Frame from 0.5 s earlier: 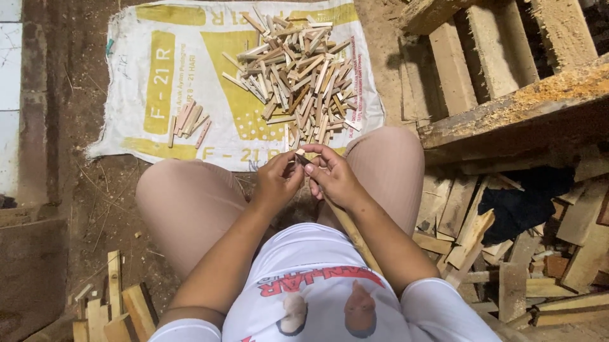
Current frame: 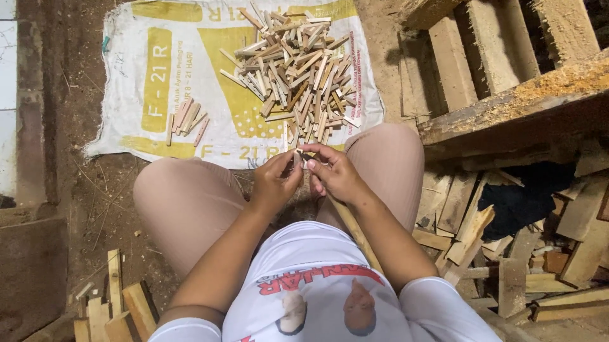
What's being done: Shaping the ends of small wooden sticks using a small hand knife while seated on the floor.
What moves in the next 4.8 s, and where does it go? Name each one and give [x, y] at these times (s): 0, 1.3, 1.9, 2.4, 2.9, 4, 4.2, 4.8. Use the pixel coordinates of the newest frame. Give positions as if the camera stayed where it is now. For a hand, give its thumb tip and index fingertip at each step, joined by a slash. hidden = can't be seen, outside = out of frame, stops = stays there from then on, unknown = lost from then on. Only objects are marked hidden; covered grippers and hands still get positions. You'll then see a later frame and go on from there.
left hand: [298, 164]/[296, 150] [290, 160]/[291, 162] [291, 162]/[292, 161] [292, 156]/[302, 163] [292, 159]/[300, 167] [278, 152]/[295, 152] [293, 157]/[299, 165] [289, 158]/[296, 166]

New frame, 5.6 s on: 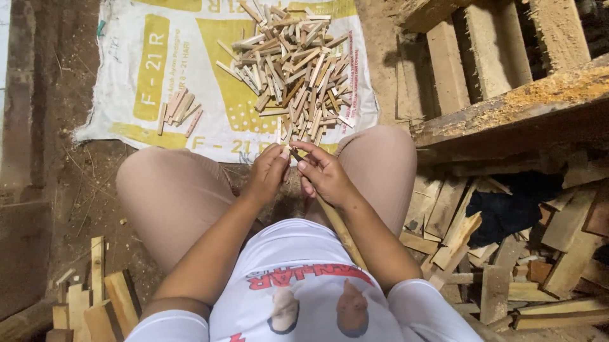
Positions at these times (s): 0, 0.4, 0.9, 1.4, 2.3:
knife with long wooden handle: [329, 210] [348, 206] [332, 209] [344, 208] [328, 211]
small pale wooden stick: [285, 153] [295, 157] [297, 158] [278, 153] [291, 157]
left hand: [284, 151]/[293, 163] [296, 164]/[300, 147] [294, 157]/[298, 149] [262, 141]/[265, 135] [290, 160]/[292, 163]
right hand: [303, 163]/[297, 142] [330, 153]/[321, 138] [308, 162]/[304, 146] [322, 156]/[315, 145] [304, 169]/[297, 152]

